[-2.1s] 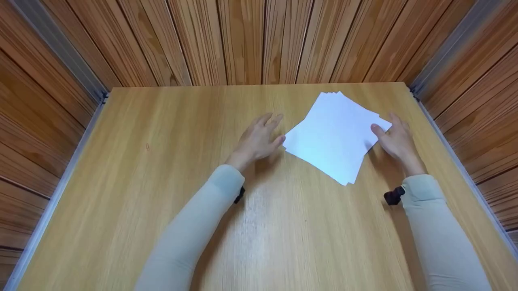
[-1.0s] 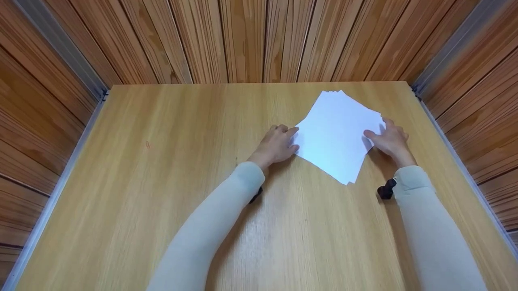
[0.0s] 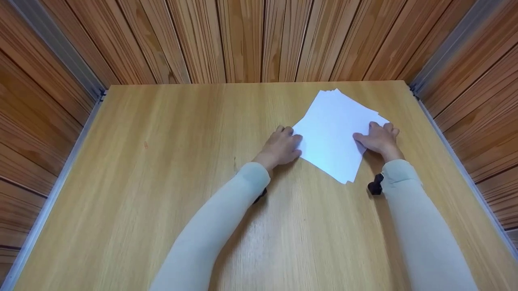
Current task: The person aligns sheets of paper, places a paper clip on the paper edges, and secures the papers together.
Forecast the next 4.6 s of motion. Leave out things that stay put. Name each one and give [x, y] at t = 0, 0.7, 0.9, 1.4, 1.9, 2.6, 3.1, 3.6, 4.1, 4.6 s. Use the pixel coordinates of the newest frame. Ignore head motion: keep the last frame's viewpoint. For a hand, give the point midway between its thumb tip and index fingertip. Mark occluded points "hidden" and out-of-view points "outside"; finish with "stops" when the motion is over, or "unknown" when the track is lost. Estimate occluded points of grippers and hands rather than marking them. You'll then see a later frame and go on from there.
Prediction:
stack of white paper sheets: [336, 133] [334, 134] [332, 135] [326, 135] [319, 134] [309, 135] [301, 135] [295, 135] [289, 134] [282, 134]
left hand: [305, 145] [302, 148] [301, 149] [296, 150] [289, 151] [280, 152] [273, 152] [266, 153] [260, 154] [253, 157]
right hand: [366, 130] [360, 132] [359, 131] [353, 129] [345, 127] [337, 127] [329, 126] [323, 126] [316, 125] [309, 125]

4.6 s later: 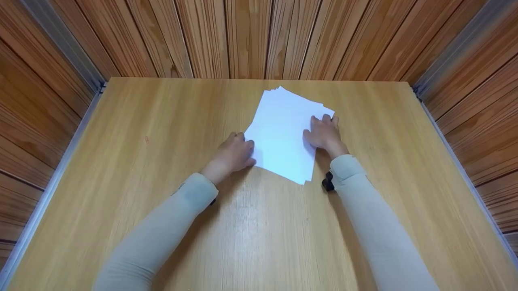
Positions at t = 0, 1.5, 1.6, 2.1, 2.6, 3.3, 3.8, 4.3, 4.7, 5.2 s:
stack of white paper sheets: [286, 133] [273, 134] [272, 135] [269, 136] [267, 136] [268, 137] [265, 139] stops
left hand: [257, 155] [246, 160] [246, 161] [244, 163] [242, 165] [242, 166] [243, 169] [243, 171] [241, 169] [238, 145]
right hand: [313, 123] [299, 122] [299, 122] [295, 122] [292, 122] [292, 122] [289, 122] [288, 123] [291, 122] [303, 120]

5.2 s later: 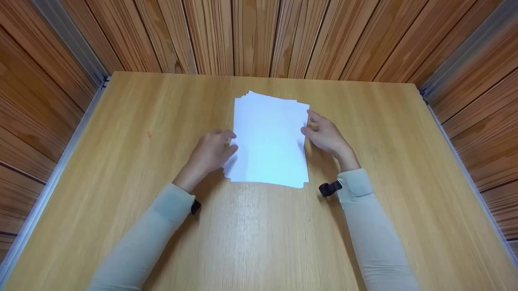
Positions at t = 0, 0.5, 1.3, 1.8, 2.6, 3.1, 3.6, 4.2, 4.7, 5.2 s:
left hand: [242, 144] [236, 128] [234, 127] [237, 129] [237, 129] [241, 130] stops

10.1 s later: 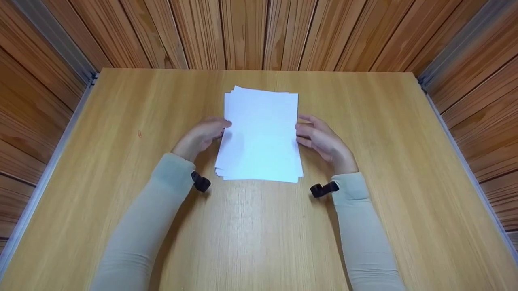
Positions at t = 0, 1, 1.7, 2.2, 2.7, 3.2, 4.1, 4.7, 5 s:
stack of white paper sheets: [260, 134] [259, 132] [258, 131] [258, 131] [258, 129] [256, 126] [258, 123] [260, 121] [261, 119]
left hand: [233, 123] [231, 118] [232, 118] [232, 117] [230, 114] [228, 113] [227, 110] stops
right hand: [301, 123] [300, 123] [299, 123] [298, 123] [299, 123] [299, 122] [301, 120] [303, 114] [304, 112]

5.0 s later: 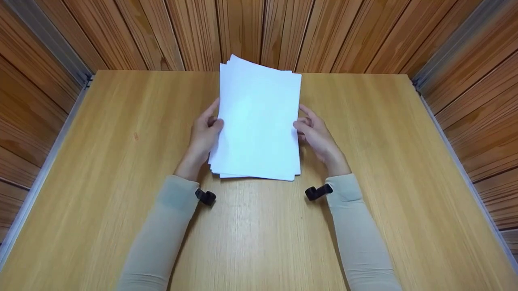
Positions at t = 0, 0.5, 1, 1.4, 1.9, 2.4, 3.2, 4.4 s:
stack of white paper sheets: [258, 121] [260, 117] [261, 116] [261, 110] [263, 101] [264, 95] [265, 89] [269, 93]
left hand: [223, 109] [225, 106] [225, 106] [223, 104] [223, 99] [222, 97] [221, 95] [225, 98]
right hand: [301, 114] [304, 109] [303, 108] [305, 103] [308, 99] [312, 96] [314, 95] [318, 97]

